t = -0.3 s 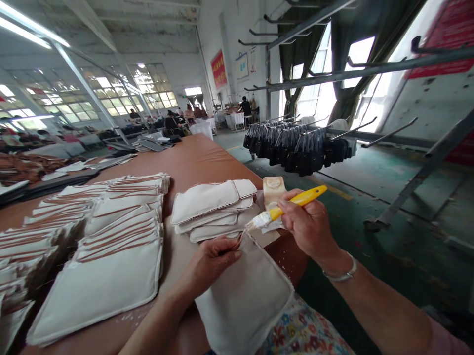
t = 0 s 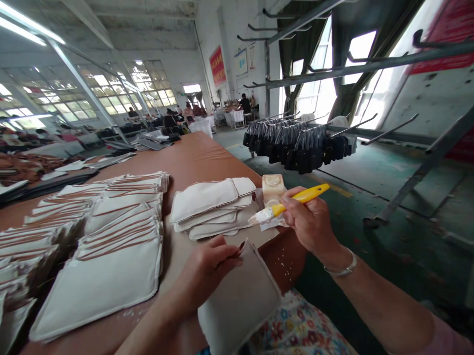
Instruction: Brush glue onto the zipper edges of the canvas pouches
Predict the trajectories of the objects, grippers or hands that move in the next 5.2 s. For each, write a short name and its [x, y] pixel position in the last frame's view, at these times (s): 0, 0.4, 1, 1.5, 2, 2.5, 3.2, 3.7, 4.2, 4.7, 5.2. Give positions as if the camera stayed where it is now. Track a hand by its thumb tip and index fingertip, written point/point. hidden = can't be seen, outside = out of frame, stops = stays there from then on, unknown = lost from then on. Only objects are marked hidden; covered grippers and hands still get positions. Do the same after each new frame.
yellow-handled glue brush: [286, 205] [277, 231] [293, 236] [281, 243] [291, 238] [308, 228] [309, 240] [290, 199] [283, 206] [291, 207] [288, 215]
white canvas pouch with brown edge: [238, 301] [229, 299] [206, 327] outside [97, 300] stops
white canvas pouch with brown edge: [204, 198] [204, 198] [204, 198] [204, 198] [204, 198] [210, 195] [193, 231] [199, 229] [214, 242] [223, 239] [230, 248]
left hand: [239, 260]/[236, 266] [237, 268]/[231, 268] [162, 314]/[174, 306] [64, 264]/[59, 280] [205, 189]/[203, 183] [219, 182]/[218, 181] [205, 215]/[201, 218] [210, 206]/[208, 209] [207, 216]/[209, 219] [223, 225]/[228, 227] [237, 231]/[240, 231]
right hand: [280, 198]/[280, 205] [269, 221]/[272, 225] [289, 223]/[290, 227] [279, 231]/[283, 236] [289, 227]/[291, 238] [310, 217]/[311, 228] [312, 231]/[316, 245] [287, 198]/[286, 200] [281, 209]/[278, 209] [291, 203]/[290, 206] [285, 207]/[283, 213]

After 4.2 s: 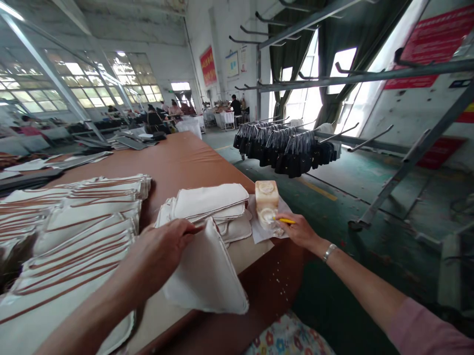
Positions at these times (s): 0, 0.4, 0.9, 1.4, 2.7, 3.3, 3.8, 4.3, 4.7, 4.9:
yellow-handled glue brush: [281, 219] [289, 221] [296, 241] [289, 255] [422, 247] [318, 254] [301, 255] [316, 263] [299, 266] [281, 262]
white canvas pouch with brown edge: [204, 271] [215, 265] [223, 278] [230, 288] hidden [198, 323] [197, 338] outside [187, 350] outside
left hand: [195, 238]/[198, 239] [215, 248]/[221, 248] [232, 256]/[236, 254] [237, 267]/[242, 265] unknown
right hand: [280, 223]/[276, 222] [291, 216]/[288, 219] [293, 231]/[289, 237] [290, 245]/[285, 250] [419, 231]/[416, 236] [319, 241]/[320, 251] [301, 244]/[300, 249] [317, 250]/[319, 259] [300, 254]/[300, 260] [281, 249]/[282, 254]

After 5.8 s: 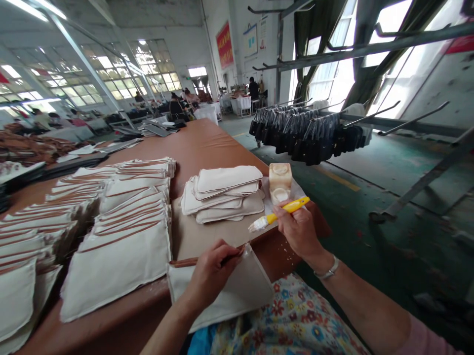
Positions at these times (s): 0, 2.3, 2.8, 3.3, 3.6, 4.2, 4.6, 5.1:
yellow-handled glue brush: [278, 214] hidden [277, 226] [315, 226] [323, 223] [330, 232] [339, 242] [338, 233]
white canvas pouch with brown edge: [222, 286] [116, 244] [117, 229] [113, 235] stops
stack of white canvas pouches: [224, 194] [224, 194] [224, 194] [224, 194] [226, 192] [218, 211] [211, 210] [211, 210]
white canvas pouch with brown edge: hidden hidden hidden hidden hidden [221, 202] [223, 207] [228, 220]
left hand: [240, 257]/[241, 259] [123, 254]/[120, 233] [135, 216]/[139, 206] [223, 196]/[230, 178] [220, 176]/[223, 177] [226, 226]/[227, 226] [232, 181]/[228, 181] [236, 201]/[236, 198]

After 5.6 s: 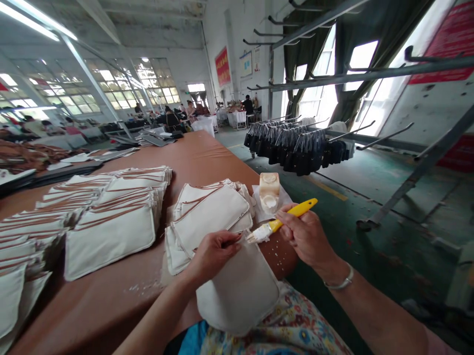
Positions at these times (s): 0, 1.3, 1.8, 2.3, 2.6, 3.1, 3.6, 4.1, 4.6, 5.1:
yellow-handled glue brush: [280, 222] [268, 224] [339, 197] [300, 214] [295, 217] [280, 194] [278, 199] [287, 204] [265, 205] [275, 202]
white canvas pouch with brown edge: [238, 286] [221, 256] [223, 221] [216, 256] [221, 258] [223, 259] [210, 222] [213, 233] [221, 239] [226, 242]
left hand: [243, 246]/[245, 245] [235, 259]/[232, 260] [176, 163]/[199, 196] [207, 227]/[206, 226] [220, 221]/[218, 223] [226, 219]/[224, 225] [210, 196]/[204, 206] [226, 211]/[226, 219] [232, 216]/[235, 223] [236, 223]/[238, 228]
right hand: [277, 212]/[279, 218] [269, 216]/[270, 223] [344, 188]/[341, 192] [299, 206]/[307, 220] [295, 209]/[298, 219] [277, 193]/[277, 195] [276, 201]/[273, 201] [286, 198]/[287, 201] [264, 199]/[265, 204] [272, 198]/[272, 201]

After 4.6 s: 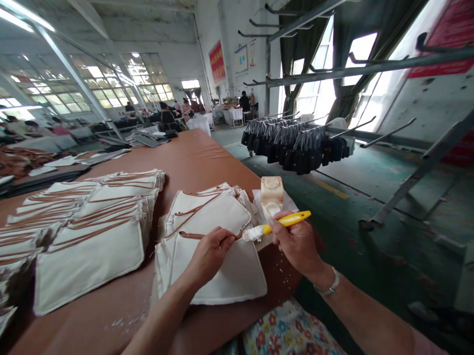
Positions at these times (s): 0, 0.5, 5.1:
yellow-handled glue brush: [274, 226] [287, 223] hidden
white canvas pouch with brown edge: [221, 268] [227, 273] [101, 268]
white canvas pouch with brown edge: [211, 217] [211, 217] [212, 282]
left hand: [234, 237]/[237, 244] [239, 248]/[241, 253] [222, 253]/[227, 248]
right hand: [273, 219]/[273, 224] [283, 218]/[282, 220] unknown

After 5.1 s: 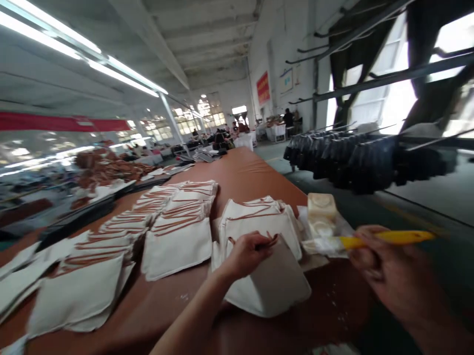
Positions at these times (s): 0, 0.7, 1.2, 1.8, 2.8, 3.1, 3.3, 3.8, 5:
yellow-handled glue brush: hidden [328, 241] [362, 254] [392, 277] [395, 274] [395, 266] [379, 266] [365, 312] outside
white canvas pouch with brown edge: [267, 276] [280, 293] [269, 285] [276, 298] [274, 294] [275, 298] [281, 303] [261, 302] [255, 291]
left hand: [275, 254]/[278, 252] [283, 263]/[282, 263] [275, 274]/[274, 277] [278, 292]/[279, 297] [290, 261]/[292, 260] [293, 273]/[297, 275] [301, 293]/[303, 291] [297, 303]/[299, 305] [256, 235]/[249, 237]

